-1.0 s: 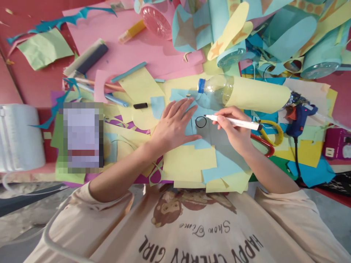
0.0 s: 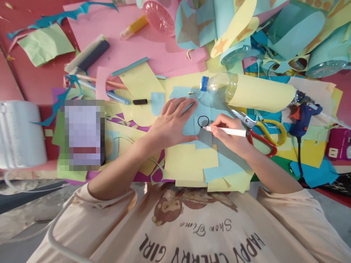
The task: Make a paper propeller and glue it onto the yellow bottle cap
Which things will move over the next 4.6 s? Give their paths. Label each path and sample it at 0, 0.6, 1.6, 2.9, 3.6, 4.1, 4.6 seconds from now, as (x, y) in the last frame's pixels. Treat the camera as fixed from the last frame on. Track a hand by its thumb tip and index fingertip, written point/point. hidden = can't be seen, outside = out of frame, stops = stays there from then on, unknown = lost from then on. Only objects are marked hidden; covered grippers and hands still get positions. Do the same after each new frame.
white marker pen: (227, 131) (222, 136) (221, 141) (223, 139) (232, 127) (226, 129) (229, 130)
left hand: (197, 137)/(200, 103) (194, 125)/(200, 104) (196, 129)/(200, 104) (195, 128)/(199, 105) (199, 131)/(198, 103) stops
right hand: (209, 129)/(215, 133) (206, 133)/(211, 138) (205, 144)/(211, 147) (210, 144)/(218, 146) (211, 123)/(213, 126) (208, 125)/(211, 128) (209, 127)/(215, 131)

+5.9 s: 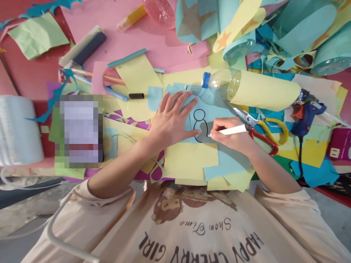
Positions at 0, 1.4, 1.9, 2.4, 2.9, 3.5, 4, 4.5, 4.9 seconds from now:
white marker pen: (229, 131) (227, 132) (232, 128) (229, 132) (240, 122) (242, 120) (245, 116) (229, 126) (229, 126)
light blue paper strip with propeller outline: (199, 116) (196, 110) (196, 110) (195, 110) (196, 111) (204, 134) (206, 136) (209, 140) (209, 139)
left hand: (200, 130)/(198, 100) (199, 126)/(194, 93) (199, 126)/(193, 93) (199, 127)/(194, 93) (199, 127)/(196, 95) (176, 108)/(183, 105) (194, 146)/(203, 138) (194, 153)/(206, 144) (195, 153)/(206, 144)
right hand: (211, 133)/(220, 138) (209, 134)/(214, 139) (213, 127)/(217, 134) (211, 132)/(216, 138) (219, 119)/(221, 126) (225, 110)/(221, 120) (224, 110)/(225, 117) (209, 126)/(221, 133) (209, 127)/(221, 134)

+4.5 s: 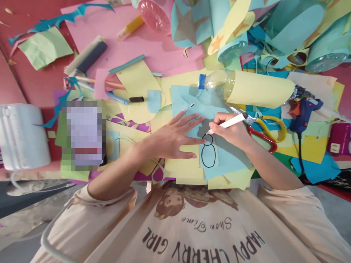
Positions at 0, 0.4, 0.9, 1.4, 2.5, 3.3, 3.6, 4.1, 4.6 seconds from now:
white marker pen: (227, 124) (226, 125) (223, 125) (225, 124) (232, 119) (235, 116) (235, 117) (231, 120) (239, 116)
left hand: (194, 152)/(206, 143) (195, 153)/(205, 143) (195, 151)/(207, 142) (195, 151)/(207, 142) (195, 151)/(207, 142) (194, 151)/(206, 142) (194, 151)/(206, 142) (195, 150)/(207, 142) (197, 145)/(207, 139)
right hand: (207, 125)/(219, 132) (207, 126)/(219, 133) (204, 126)/(213, 131) (204, 121)/(210, 126) (213, 111)/(221, 121) (219, 113)/(230, 122) (219, 117)/(231, 124) (216, 123)/(228, 128) (219, 115)/(227, 124)

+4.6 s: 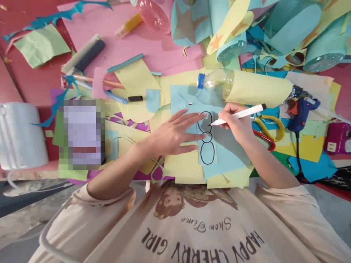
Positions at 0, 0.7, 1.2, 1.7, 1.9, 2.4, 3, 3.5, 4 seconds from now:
white marker pen: (238, 115) (236, 111) (235, 109) (226, 118) (222, 120) (171, 98) (148, 80) stops
black marker cap: (135, 98) (136, 98) (191, 109) (196, 117) (194, 118) (143, 86) (124, 70) stops
left hand: (196, 144)/(206, 138) (138, 104)/(134, 96) (188, 111)/(190, 107) (198, 120)/(196, 115) (197, 122)/(194, 117) (140, 80)/(147, 82) (181, 109)/(179, 92) (200, 124)/(206, 111) (200, 131)/(206, 115)
right hand: (218, 114)/(226, 123) (229, 103)/(219, 108) (232, 105)/(226, 108) (216, 118)/(211, 117) (214, 121)/(210, 119) (210, 119)/(206, 115) (212, 122)/(209, 116) (214, 120)/(210, 116) (212, 120)/(213, 116)

